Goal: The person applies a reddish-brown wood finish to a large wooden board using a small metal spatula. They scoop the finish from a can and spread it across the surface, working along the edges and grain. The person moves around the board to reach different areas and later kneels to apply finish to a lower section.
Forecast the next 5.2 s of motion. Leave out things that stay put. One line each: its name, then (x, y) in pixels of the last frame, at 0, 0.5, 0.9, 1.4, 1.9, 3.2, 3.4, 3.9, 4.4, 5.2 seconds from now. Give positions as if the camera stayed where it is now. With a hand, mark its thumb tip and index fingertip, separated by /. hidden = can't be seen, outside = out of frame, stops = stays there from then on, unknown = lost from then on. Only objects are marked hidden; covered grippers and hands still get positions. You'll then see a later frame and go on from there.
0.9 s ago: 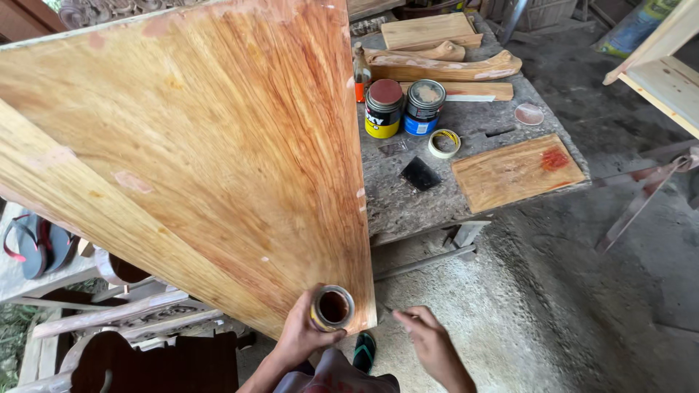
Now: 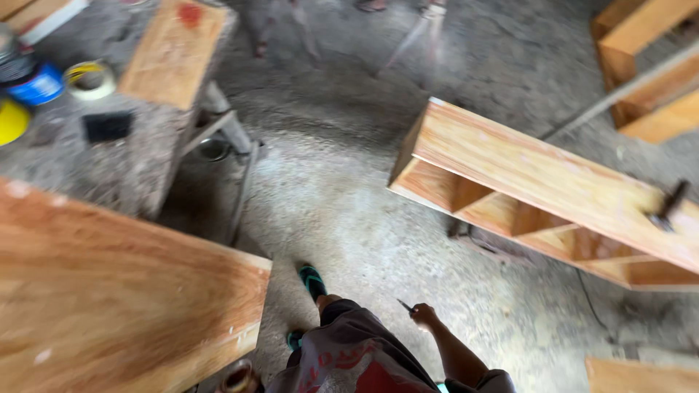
small open can of reddish-brown finish: (238, 381) (279, 344) (312, 315) (326, 263) (382, 241) (478, 344) (492, 330) (518, 278) (543, 228) (537, 225)
small metal spatula: (406, 307) (466, 302) (481, 301) (519, 368) (522, 347) (547, 377) (569, 361) (590, 306) (610, 253) (570, 241)
left hand: (267, 354)/(238, 347) (346, 343)/(331, 323) (338, 314)/(326, 295) (339, 278)/(323, 245) (387, 257)/(382, 228) (482, 361)/(481, 328) (493, 346)/(494, 311) (521, 266)/(518, 252) (538, 246)/(544, 210) (535, 241)/(532, 212)
right hand: (386, 297)/(389, 301) (450, 287)/(451, 288) (476, 294)/(474, 292) (519, 352)/(507, 350) (521, 337)/(512, 331) (540, 385)/(533, 378) (556, 366)/(552, 358) (584, 273)/(595, 277) (590, 242)/(604, 244) (564, 245)/(563, 248)

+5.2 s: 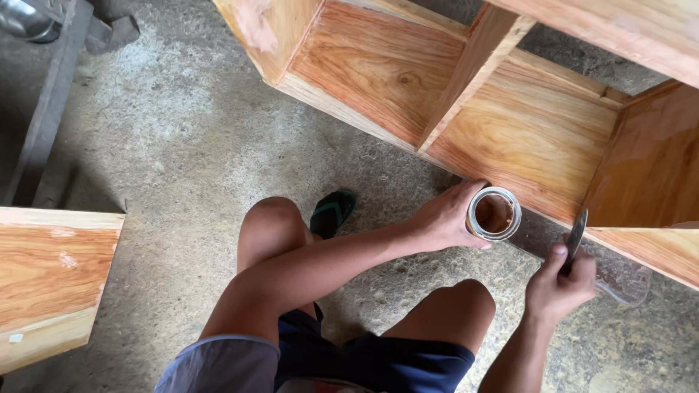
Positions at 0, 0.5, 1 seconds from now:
small open can of reddish-brown finish: (493, 214) (513, 243) (514, 254)
small metal spatula: (576, 237) (558, 230) (551, 263)
left hand: (486, 250)/(484, 186) (500, 271)/(506, 212) (489, 274)/(490, 218)
right hand: (561, 247)/(560, 250) (559, 224)/(581, 217) (547, 260)/(564, 251)

